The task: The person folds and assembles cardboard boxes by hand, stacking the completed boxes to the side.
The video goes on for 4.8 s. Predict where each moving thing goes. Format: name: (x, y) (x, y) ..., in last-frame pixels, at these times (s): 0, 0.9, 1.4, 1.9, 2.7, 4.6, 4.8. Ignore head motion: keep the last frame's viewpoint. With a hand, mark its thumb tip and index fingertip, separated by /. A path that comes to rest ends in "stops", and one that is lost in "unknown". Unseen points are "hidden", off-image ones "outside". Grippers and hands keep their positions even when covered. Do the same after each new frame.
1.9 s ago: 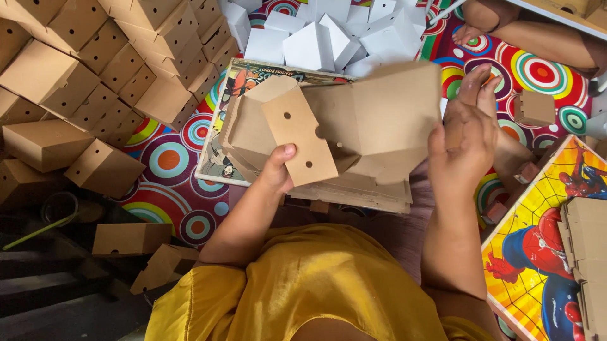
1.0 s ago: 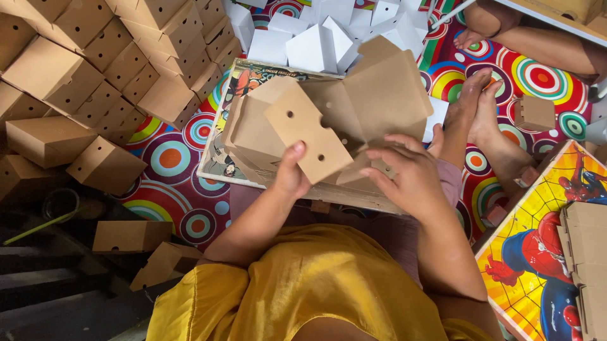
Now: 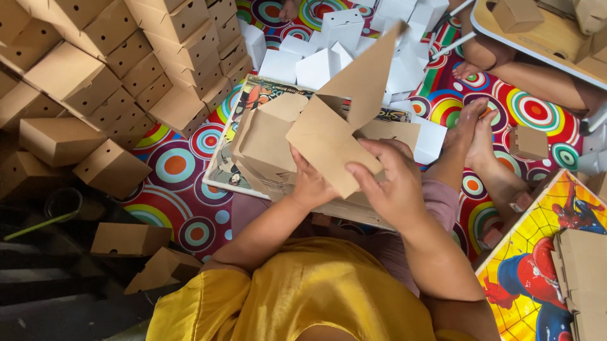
brown cardboard box: (346, 128) (342, 136) (338, 137) (333, 135) (334, 144) (320, 128) (320, 128)
brown cardboard box: (112, 169) (112, 169) (112, 169) (112, 169) (112, 169) (98, 152) (100, 152)
left hand: (359, 188)/(291, 147) (324, 177)/(329, 167) (315, 167)/(313, 162) (315, 168)/(311, 167) (290, 149)/(285, 143) (122, 148)/(106, 132) (124, 147)/(105, 125)
right hand: (353, 166)/(366, 141) (366, 183)/(356, 178) (397, 176)/(393, 179) (394, 192)/(387, 176) (380, 184)/(375, 182) (372, 149)/(378, 128) (378, 160)/(386, 136)

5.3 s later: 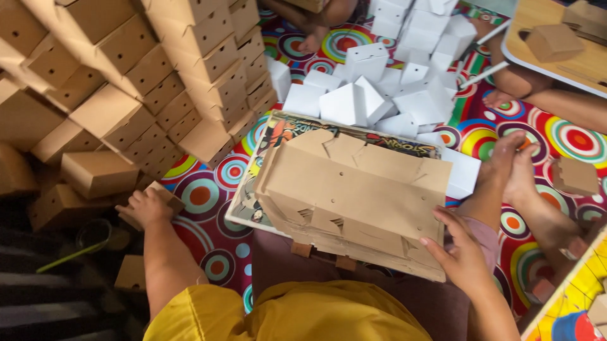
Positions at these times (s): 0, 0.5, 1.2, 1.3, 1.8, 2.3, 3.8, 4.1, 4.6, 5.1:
brown cardboard box: (152, 204) (225, 97) (359, 209) (369, 221) (378, 245) (369, 188) (393, 194) (383, 189) (369, 177) (366, 156)
left hand: (165, 207)/(150, 192) (221, 133)/(187, 122) (325, 219)/(319, 184) (331, 225)/(325, 190) (316, 232)/(337, 173) (333, 208)/(360, 195) (325, 208)/(371, 211) (323, 207)/(367, 209) (318, 201)/(355, 187) (372, 210)/(371, 196)
right hand: (425, 241)/(434, 212) (434, 245)/(442, 213) (414, 246)/(434, 210) (402, 250)/(423, 209) (406, 242)/(408, 215) (403, 225)/(412, 205) (433, 209)/(432, 214) (443, 214)/(448, 202) (443, 206)/(435, 212) (376, 196)/(386, 189)

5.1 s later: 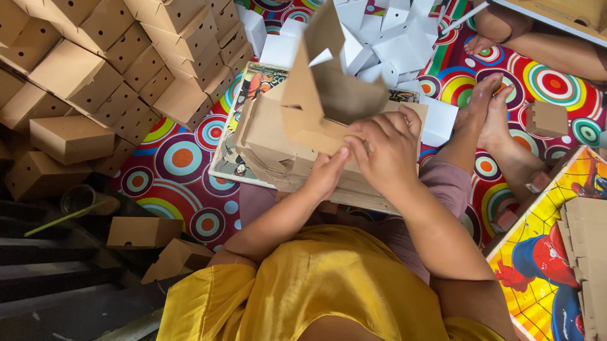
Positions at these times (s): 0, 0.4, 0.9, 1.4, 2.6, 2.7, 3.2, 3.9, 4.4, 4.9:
brown cardboard box: (337, 99) (352, 111) (340, 112) (333, 113) (302, 143) (319, 141) (288, 130) stops
brown cardboard box: (144, 232) (144, 232) (144, 232) (144, 232) (144, 232) (144, 232) (144, 232) (150, 99) (356, 139) (367, 150)
left hand: (347, 157)/(347, 144) (367, 171)/(373, 152) (331, 145)/(330, 150) (297, 138)/(300, 134) (340, 185)/(347, 165) (319, 146)/(321, 128) (149, 178)/(109, 180) (156, 125)/(120, 109) (338, 153)/(359, 168) (357, 169)/(309, 108)
right hand: (346, 137)/(355, 129) (358, 146)/(366, 148) (364, 154)/(367, 156) (392, 159)/(397, 163) (437, 156)/(425, 152) (416, 160)/(420, 140) (361, 189)/(367, 155) (372, 162)/(377, 134) (358, 150)/(361, 137) (389, 140)/(390, 137)

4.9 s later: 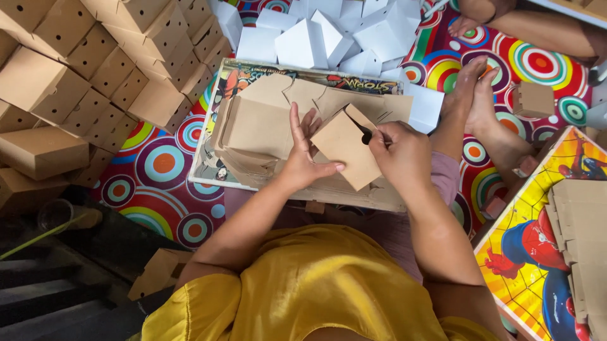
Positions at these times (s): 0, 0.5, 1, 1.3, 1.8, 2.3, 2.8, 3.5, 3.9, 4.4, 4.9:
brown cardboard box: (353, 145) (341, 119) (339, 113) (333, 114) (337, 101) (323, 96) (331, 107) (317, 120) (317, 123) (326, 133) (314, 120)
left hand: (343, 167)/(289, 106) (295, 134)/(313, 111) (275, 119)/(310, 115) (270, 122)/(299, 113) (288, 136)/(291, 109) (343, 157)/(274, 128) (345, 169)/(344, 136) (322, 151)/(319, 150) (319, 149)/(317, 150) (282, 146)/(283, 134) (177, 192)/(131, 202)
right hand: (374, 134)/(375, 131) (422, 110)/(417, 108) (368, 143)/(373, 147) (371, 165)/(375, 153) (362, 149)/(369, 151) (327, 138)/(338, 113) (339, 163)/(338, 153) (350, 157)/(347, 157) (378, 153)/(378, 157) (380, 175)/(379, 158) (345, 187)/(349, 163)

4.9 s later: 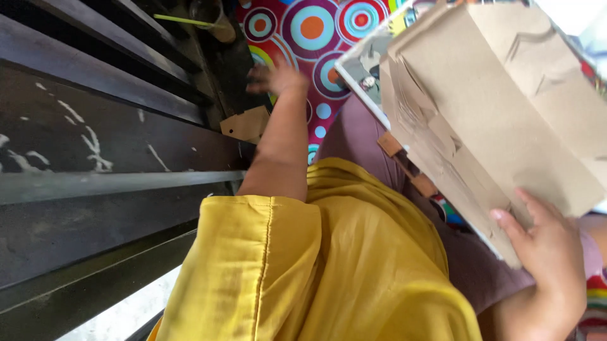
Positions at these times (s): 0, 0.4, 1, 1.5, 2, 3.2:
brown cardboard box: (246, 124) (238, 114) (316, 81) outside (593, 184) outside
left hand: (313, 73)/(271, 52) (257, 111)/(245, 107) (310, 57)/(298, 51) outside (572, 116)/outside (550, 162)/(567, 106)
right hand: (497, 213)/(520, 191) (499, 210)/(519, 187) (513, 214)/(535, 188) (557, 195)/outside (523, 210)/outside (601, 246)/outside

